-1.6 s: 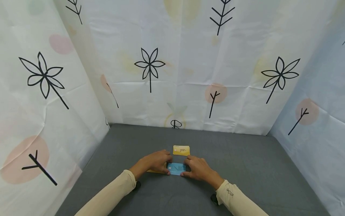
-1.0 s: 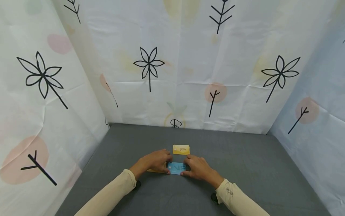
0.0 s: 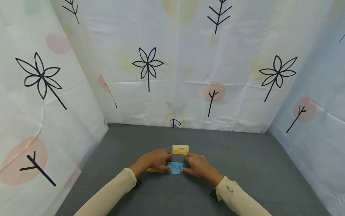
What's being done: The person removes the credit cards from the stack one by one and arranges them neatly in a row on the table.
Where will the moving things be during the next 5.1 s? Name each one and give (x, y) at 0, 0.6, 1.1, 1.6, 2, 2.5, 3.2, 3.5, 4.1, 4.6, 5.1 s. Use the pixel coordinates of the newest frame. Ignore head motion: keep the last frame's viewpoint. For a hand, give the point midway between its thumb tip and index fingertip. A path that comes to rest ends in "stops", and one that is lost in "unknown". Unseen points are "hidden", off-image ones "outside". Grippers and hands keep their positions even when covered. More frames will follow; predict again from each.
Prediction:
left hand: (170, 168) (171, 162) (171, 158) (171, 155) (172, 153) (174, 151) stops
right hand: (182, 168) (184, 161) (187, 156) (187, 153) (186, 151) stops

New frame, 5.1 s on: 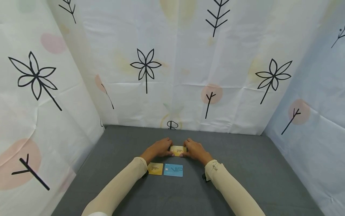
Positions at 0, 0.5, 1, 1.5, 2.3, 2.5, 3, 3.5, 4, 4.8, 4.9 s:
left hand: (173, 151) (173, 152) (173, 152) (173, 152) (173, 152) (173, 152) (173, 153) (174, 155) (174, 155) (175, 158) (175, 158)

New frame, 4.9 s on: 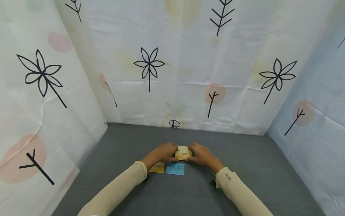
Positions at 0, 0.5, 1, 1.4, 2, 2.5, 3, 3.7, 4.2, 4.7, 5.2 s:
gold VIP card: (183, 154) (184, 155) (185, 156) (186, 158) (187, 160) (188, 161) (189, 162) (190, 164) (192, 165) stops
left hand: (177, 157) (177, 158) (179, 159) (179, 161) (180, 162) (181, 164) (182, 164) (184, 167) (185, 168) stops
right hand: (186, 156) (187, 157) (187, 158) (189, 160) (190, 162) (191, 163) (192, 164) (194, 167) (195, 168) (196, 168) (198, 170)

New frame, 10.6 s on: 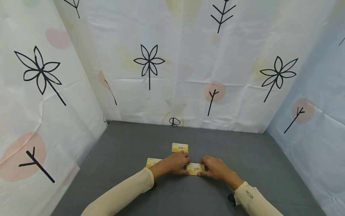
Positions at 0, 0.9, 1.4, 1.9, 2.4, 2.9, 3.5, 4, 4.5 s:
left hand: (188, 171) (188, 171) (188, 170) (188, 168) (185, 163) (180, 157) (177, 151) stops
right hand: (199, 171) (199, 171) (199, 171) (197, 167) (192, 159) (187, 151) (184, 149) stops

